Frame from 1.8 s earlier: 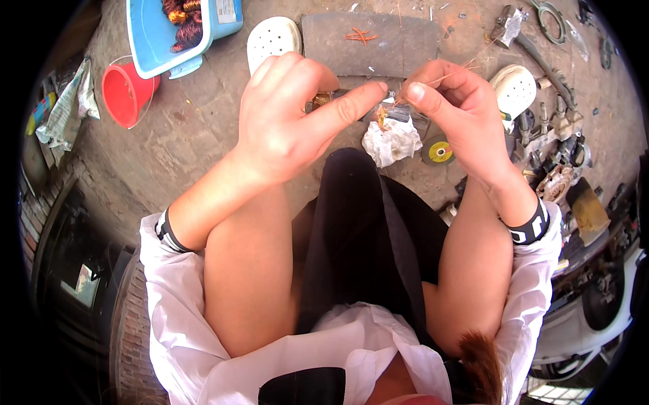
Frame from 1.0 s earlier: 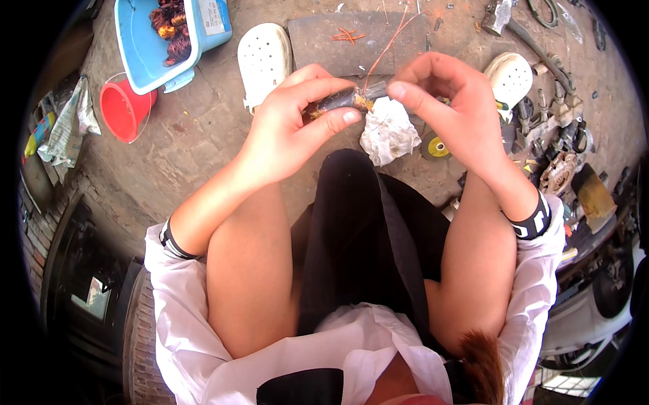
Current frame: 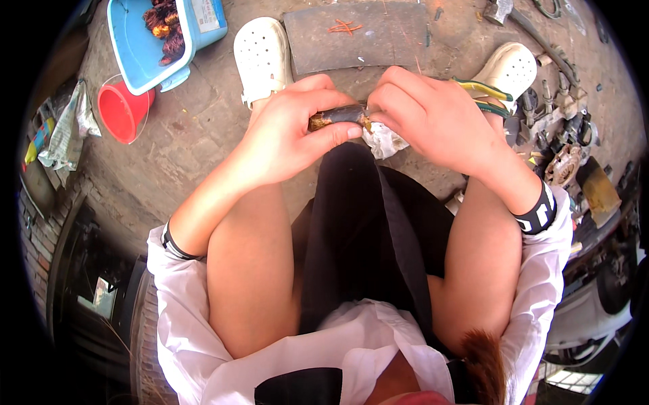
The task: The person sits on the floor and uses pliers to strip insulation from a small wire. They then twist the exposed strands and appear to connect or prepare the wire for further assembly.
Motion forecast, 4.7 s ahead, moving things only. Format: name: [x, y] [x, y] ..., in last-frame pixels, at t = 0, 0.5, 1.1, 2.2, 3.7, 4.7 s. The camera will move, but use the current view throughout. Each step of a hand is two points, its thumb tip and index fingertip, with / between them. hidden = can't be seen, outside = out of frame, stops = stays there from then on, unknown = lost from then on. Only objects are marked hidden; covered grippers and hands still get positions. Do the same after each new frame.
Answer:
small dark metal motor core with windings: [343, 115] [339, 115] [330, 86] [322, 76] [291, 80] [331, 76]
thin copper wire strand: [417, 65] [388, 37] [383, 89] [392, 39] [383, 58] [413, 29]
left hand: [353, 133]/[348, 111] [350, 132]/[345, 118] [336, 105]/[344, 78] [317, 82]/[331, 87] [307, 103]/[309, 62] [326, 68]/[341, 87]
right hand: [389, 122]/[389, 110] [388, 124]/[392, 117] [391, 106]/[387, 105] [392, 86]/[392, 69] [522, 89]/[535, 68] [513, 89]/[508, 71]

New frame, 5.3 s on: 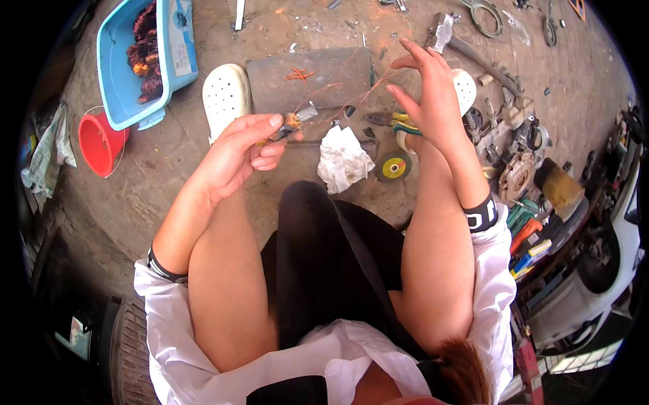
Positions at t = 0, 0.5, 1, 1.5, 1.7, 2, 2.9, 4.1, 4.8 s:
small dark metal motor core with windings: [290, 124] [283, 113] [296, 126] [297, 129] [289, 120] [297, 122] [295, 126] [283, 111] [252, 96]
thin copper wire strand: [360, 95] [355, 93] [341, 110] [341, 108] [333, 138] [348, 156] [320, 132] [324, 132] [314, 111]
left hand: [277, 111]/[297, 136] [272, 107]/[291, 126] [287, 120]/[303, 138] [300, 141]/[297, 120] [294, 132]/[290, 111] [297, 134]/[294, 114] [285, 118]/[302, 140] [289, 118]/[284, 103] [258, 102]/[253, 90]
right hand: [397, 82]/[401, 44] [392, 96]/[402, 102] [355, 147]/[354, 73] [370, 98]/[342, 118] [343, 143]/[332, 149] [342, 173]/[332, 176] [334, 137]/[330, 130] [352, 144]/[345, 141] [367, 129]/[361, 126]

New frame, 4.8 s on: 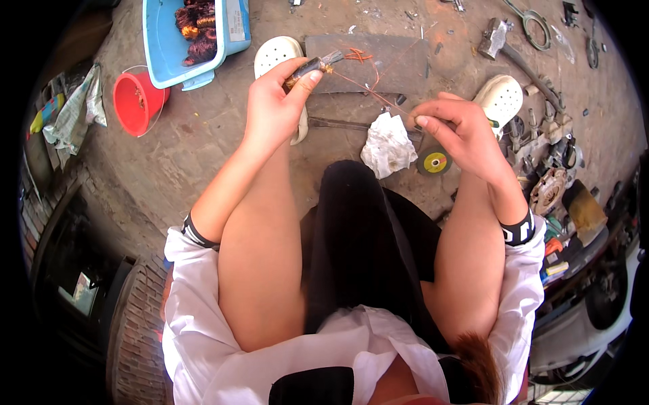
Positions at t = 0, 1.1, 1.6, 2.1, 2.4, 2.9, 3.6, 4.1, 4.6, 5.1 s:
small dark metal motor core with windings: [310, 69] [324, 85] [303, 60] [343, 71] [360, 85] [360, 70] [369, 89] [347, 63] [351, 69] [369, 77]
thin copper wire strand: [373, 92] [409, 83] [405, 56] [416, 91] [414, 95] [407, 67] [424, 119] [401, 75] [392, 78] [402, 95]
left hand: [317, 75]/[311, 63] [327, 104]/[329, 83] [310, 74]/[302, 52] [351, 86]/[347, 60] [365, 103]/[361, 73] [355, 85]/[363, 70] [367, 99]/[374, 82] [338, 67]/[350, 74] [343, 75]/[353, 81] [357, 80]/[374, 80]
right hand: [424, 118]/[417, 114] [501, 80]/[495, 74] [511, 83]/[506, 78] [563, 114]/[563, 108] [506, 90]/[514, 71] [424, 106]/[424, 78] [398, 96]/[392, 117] [424, 83]/[416, 75] [422, 82]/[410, 72] [388, 110]/[387, 134]

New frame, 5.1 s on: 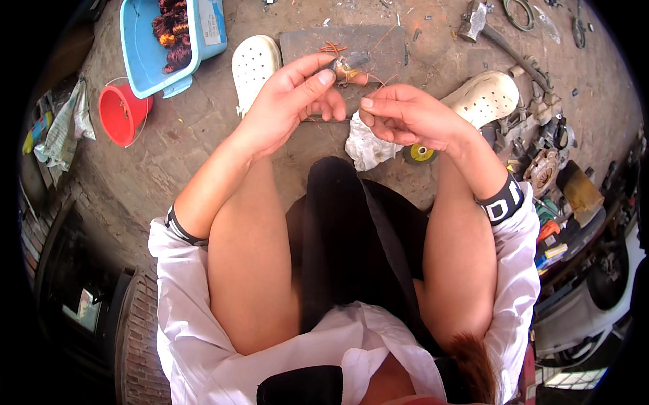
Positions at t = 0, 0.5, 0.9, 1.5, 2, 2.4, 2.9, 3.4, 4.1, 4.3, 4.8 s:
small dark metal motor core with windings: [342, 68] [334, 67] [333, 72] [321, 77] [292, 63] [302, 70] [299, 69] [320, 79] [328, 105] [326, 98] [299, 71]
thin copper wire strand: [377, 83] [372, 53] [360, 97] [402, 66] [335, 92] [354, 66] [355, 63] [353, 87] [375, 108] [386, 86] [382, 73]
left hand: [328, 71]/[347, 70] [323, 64]/[339, 77] [324, 73]/[336, 80] [321, 84]/[320, 79] [298, 70]/[299, 65] [292, 68]/[309, 80] [293, 61]/[315, 75] [322, 85]/[324, 80] [329, 112]/[327, 97] [328, 112]/[329, 93] [304, 89]/[300, 64]
right hand: [364, 99]/[365, 124] [376, 86]/[374, 70] [367, 114]/[372, 104] [461, 57]/[459, 70] [398, 149]/[396, 140] [482, 30]/[434, 17] [485, 37]/[420, 25] [358, 103]/[358, 94] [386, 88]/[396, 117] [422, 54]/[433, 90] [459, 44]/[469, 80]

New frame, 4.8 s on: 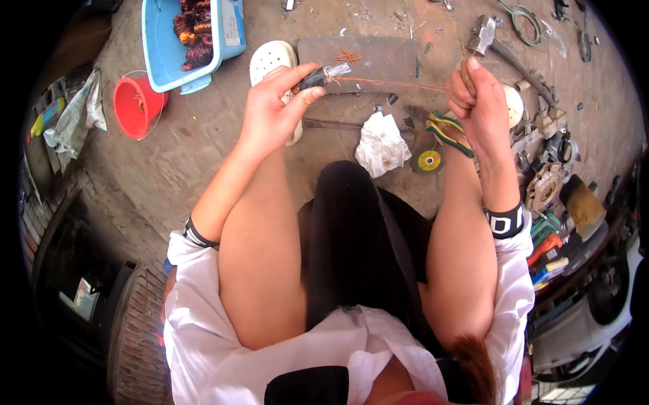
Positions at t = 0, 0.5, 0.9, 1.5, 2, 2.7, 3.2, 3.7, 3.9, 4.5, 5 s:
small dark metal motor core with windings: [317, 77] [306, 79] [297, 75] [305, 80] [157, 224] outside [418, 400] [427, 390] [435, 388] [427, 386] [380, 351]
pliers with green and yellow handles: [440, 127] [440, 127] [435, 124] [493, 131] [567, 300] outside [439, 393] [447, 386] [450, 380] [451, 381] [445, 377]
thin copper wire strand: [396, 83] [383, 63] [353, 63] [368, 58] [389, 153] [401, 399] [332, 399] [341, 402] outside outside [425, 368]
left hand: [321, 94]/[319, 70] [307, 93]/[303, 73] [301, 81]/[299, 78] [309, 87]/[314, 79] [178, 278]/[179, 188] outside/[366, 398] outside/[410, 384] outside/[419, 372] outside/[425, 371] [432, 402]/[414, 373] [394, 355]/[374, 327]
right hand: [468, 57]/[476, 92] [499, 52]/[484, 61] [436, 135]/[442, 120] [505, 157]/[490, 122] [565, 284]/[562, 278] [446, 382]/[440, 376] [424, 377]/[419, 373] [433, 373]/[428, 366] [435, 369]/[434, 363] [438, 368]/[433, 363] [436, 363]/[428, 360]

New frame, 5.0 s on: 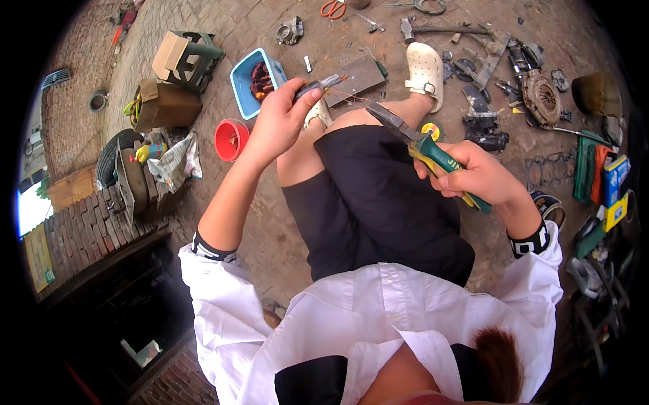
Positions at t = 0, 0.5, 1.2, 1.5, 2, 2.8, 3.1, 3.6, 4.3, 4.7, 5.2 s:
small dark metal motor core with windings: [313, 89] [311, 104] [325, 112] [325, 113] [329, 119] [300, 110] [333, 105] [313, 97] [295, 76] [304, 76] [331, 88]
pliers with green and yellow handles: [423, 148] [422, 154] [404, 155] [405, 160] [406, 167] [415, 167] [413, 165] [413, 165] [421, 146] [458, 161] [414, 147]
thin copper wire strand: [350, 98] [353, 110] [372, 107] [369, 115] [373, 128] [347, 118] [374, 116] [351, 113] [348, 97] [363, 114] [369, 117]
left hand: [327, 97]/[323, 102] [316, 116]/[306, 107] [331, 124]/[317, 114] [332, 124]/[313, 119] [326, 131]/[318, 117] [306, 120]/[295, 103] [333, 114]/[332, 91] [312, 94]/[303, 95] [299, 68]/[292, 68] [313, 56]/[292, 62] [342, 66]/[318, 69]
right hand: [442, 185]/[430, 183] [442, 192]/[434, 186] [426, 194]/[422, 183] [427, 195]/[416, 183] [429, 200]/[433, 199] [436, 206]/[440, 208] [434, 209]/[437, 208] [427, 204]/[441, 210] [439, 186]/[430, 182] [465, 203]/[461, 192] [434, 190]/[431, 178]

